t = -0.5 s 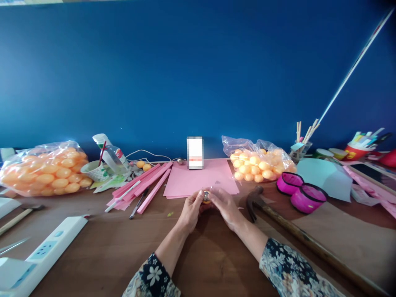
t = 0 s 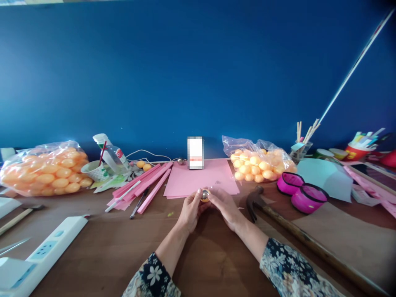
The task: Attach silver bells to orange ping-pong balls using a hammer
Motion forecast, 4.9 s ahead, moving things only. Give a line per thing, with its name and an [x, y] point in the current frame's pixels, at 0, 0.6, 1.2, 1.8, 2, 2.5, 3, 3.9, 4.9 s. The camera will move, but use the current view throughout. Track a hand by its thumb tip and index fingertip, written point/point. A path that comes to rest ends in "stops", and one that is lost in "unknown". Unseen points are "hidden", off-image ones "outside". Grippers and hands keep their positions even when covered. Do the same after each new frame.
orange ping-pong ball with silver bell: [205, 196] [208, 195] [208, 194] [206, 193] [204, 192] [205, 193] [206, 195] [214, 202] [214, 204]
claw hammer with wooden handle: [290, 229] [290, 229] [290, 229] [290, 229] [290, 229] [290, 229] [290, 229] [279, 255] [268, 251]
left hand: [203, 190]/[209, 189] [205, 192]/[210, 189] [207, 194]/[211, 190] [207, 195]/[209, 189] [204, 192]/[206, 188] [207, 196]/[205, 185] [208, 198]/[207, 187] [215, 206]/[216, 191] [219, 212]/[221, 196]
right hand: [211, 193]/[207, 189] [213, 192]/[208, 189] [216, 189]/[209, 189] [211, 193]/[208, 189] [212, 192]/[210, 188] [244, 216]/[241, 206] [280, 222]/[274, 211] [268, 244]/[266, 250] [255, 236]/[258, 248]

